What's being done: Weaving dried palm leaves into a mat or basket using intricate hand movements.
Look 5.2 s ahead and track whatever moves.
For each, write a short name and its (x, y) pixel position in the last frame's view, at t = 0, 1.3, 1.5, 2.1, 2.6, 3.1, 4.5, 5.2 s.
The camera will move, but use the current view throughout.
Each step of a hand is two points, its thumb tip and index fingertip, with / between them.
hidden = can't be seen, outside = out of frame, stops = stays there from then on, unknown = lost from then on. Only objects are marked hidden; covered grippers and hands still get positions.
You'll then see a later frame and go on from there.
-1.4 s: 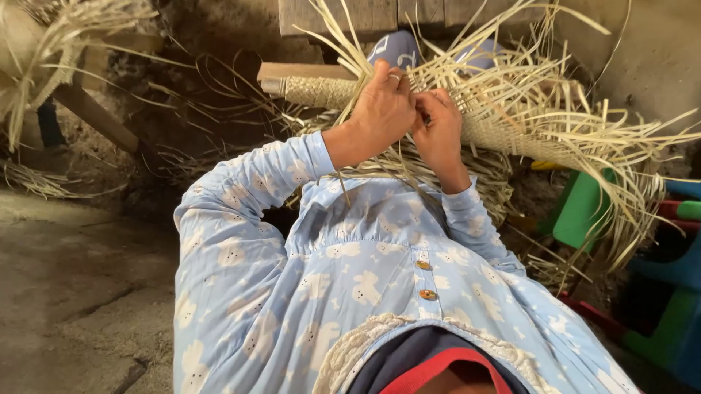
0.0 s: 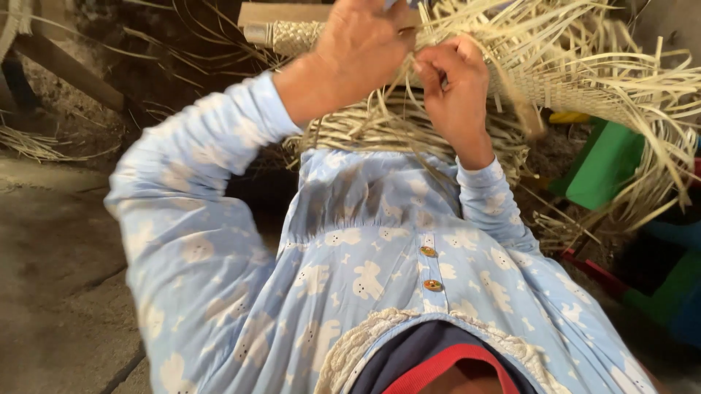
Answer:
woven palm leaf mat: (487, 63) (504, 81) (506, 81) (504, 82) (505, 81) (508, 85) (515, 86) (499, 86)
left hand: (394, 42)/(394, 39) (383, 10)/(391, 8) (378, 3)/(390, 11) (380, 4)/(391, 18) (382, 2)/(389, 14) (388, 26)/(381, 35) (378, 33)/(373, 54) (385, 40)/(383, 53)
right hand: (420, 65)/(417, 60) (441, 47)/(442, 39) (429, 41)/(425, 30) (417, 21)/(423, 12) (405, 44)/(403, 48) (427, 52)/(430, 43) (455, 50)/(450, 41) (410, 61)/(411, 52)

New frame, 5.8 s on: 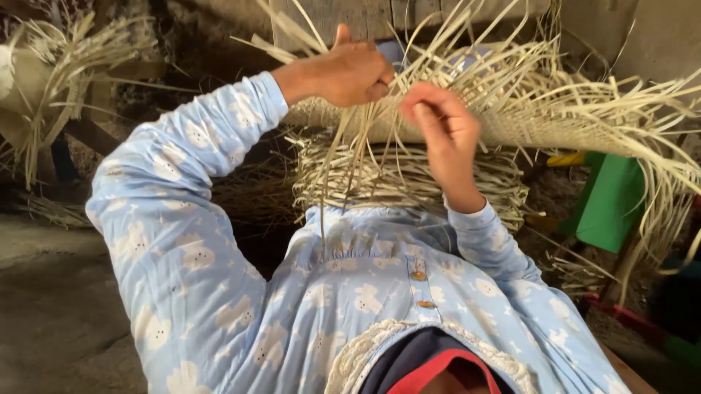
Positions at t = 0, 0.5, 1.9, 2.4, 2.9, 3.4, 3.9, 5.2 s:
woven palm leaf mat: (480, 120) (469, 120) (458, 124) (474, 125) (473, 124) (469, 122) stops
left hand: (373, 86)/(360, 99) (386, 96)/(370, 106) (375, 116)/(362, 117) (375, 108)/(357, 116) (376, 112)/(365, 121) (376, 104)/(365, 115) (383, 108)/(361, 114) (387, 112)/(385, 114)
right hand: (416, 110)/(414, 89) (383, 124)/(374, 119) (487, 82)/(477, 69) (395, 109)/(395, 109) (395, 110)/(394, 109) (378, 132)/(376, 129) (401, 118)/(397, 109) (378, 145)/(372, 142)

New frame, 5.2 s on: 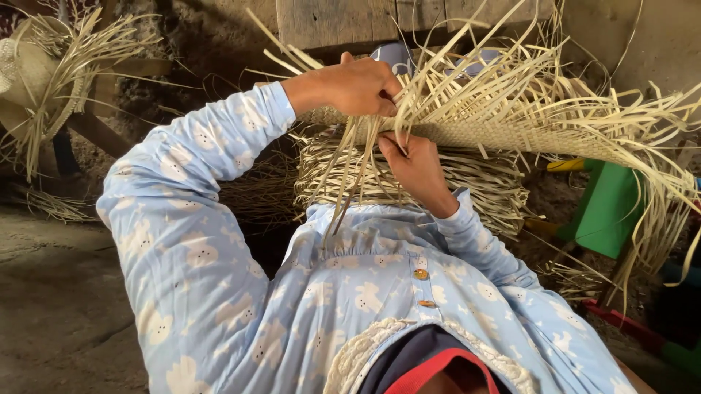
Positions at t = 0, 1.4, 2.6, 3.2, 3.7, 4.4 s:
woven palm leaf mat: (471, 123) (486, 126) (481, 117) (474, 127) (473, 127) (485, 129)
left hand: (392, 112)/(390, 115) (383, 111)/(370, 117) (388, 111)/(374, 112) (389, 116)/(367, 118) (391, 117)/(369, 119) (383, 119)/(375, 120)
right hand: (382, 145)/(377, 142) (410, 107)/(412, 108) (443, 131)/(440, 119) (394, 144)/(381, 146) (403, 142)/(398, 138) (419, 116)/(410, 118)

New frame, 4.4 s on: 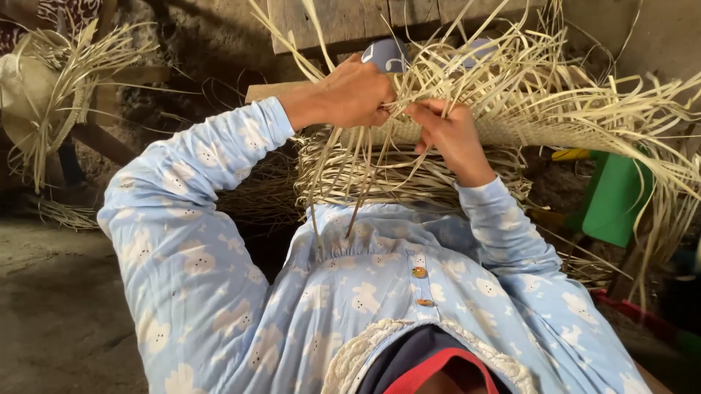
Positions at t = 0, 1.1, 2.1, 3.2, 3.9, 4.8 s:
left hand: (376, 115)/(368, 116) (384, 107)/(371, 110) (370, 113)/(360, 122) (391, 117)/(368, 114) (385, 116)/(376, 112) (378, 127)/(366, 125)
right hand: (411, 110)/(403, 112) (442, 123)/(436, 112) (421, 148)/(391, 122) (385, 136)/(382, 132) (398, 137)/(388, 133) (416, 126)/(407, 129)

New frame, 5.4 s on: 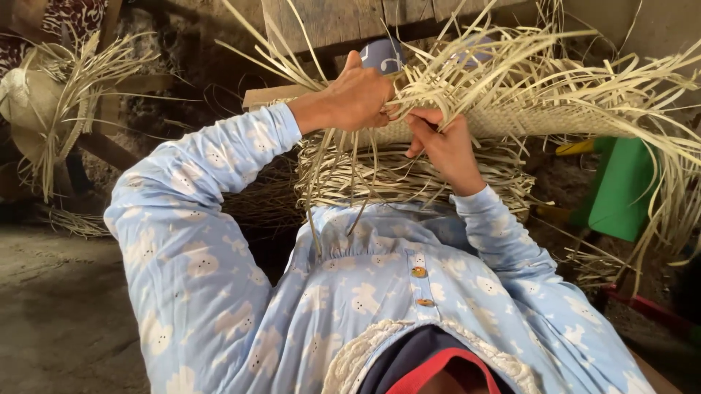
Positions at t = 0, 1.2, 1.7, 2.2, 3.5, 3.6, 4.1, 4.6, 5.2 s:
woven palm leaf mat: (476, 116) (464, 115) (464, 113) (463, 110) (465, 116) (464, 117) (471, 111) (485, 118) (486, 114)
left hand: (380, 119)/(369, 114) (378, 109)/(371, 108) (370, 103)/(367, 111) (397, 106)/(384, 104) unknown

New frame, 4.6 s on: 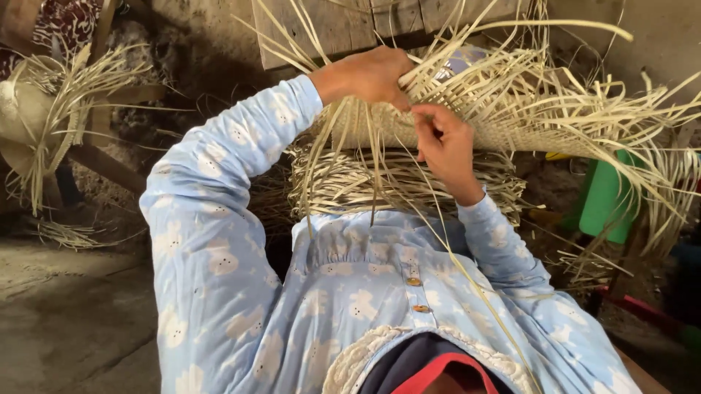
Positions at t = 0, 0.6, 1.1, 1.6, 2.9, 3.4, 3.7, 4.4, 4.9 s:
woven palm leaf mat: (476, 126) (478, 121) (488, 124) (489, 123) (447, 131) (457, 121) (461, 109) (445, 108) (453, 116)
left hand: (403, 112)/(387, 93) (396, 122)/(391, 108) (388, 133)/(398, 121) (389, 129)/(394, 117) (264, 68)/(267, 65) (316, 98)/(312, 94) (320, 132)/(313, 121) (318, 111)/(312, 113) (320, 122)/(314, 126)
right hand: (417, 124)/(412, 111) (407, 121)/(417, 132) (402, 126)/(410, 128) (403, 119)/(408, 118) (563, 173)/(553, 179) (552, 145)/(541, 136) (558, 108)/(538, 117) (528, 103)/(524, 113) (540, 99)/(541, 109)

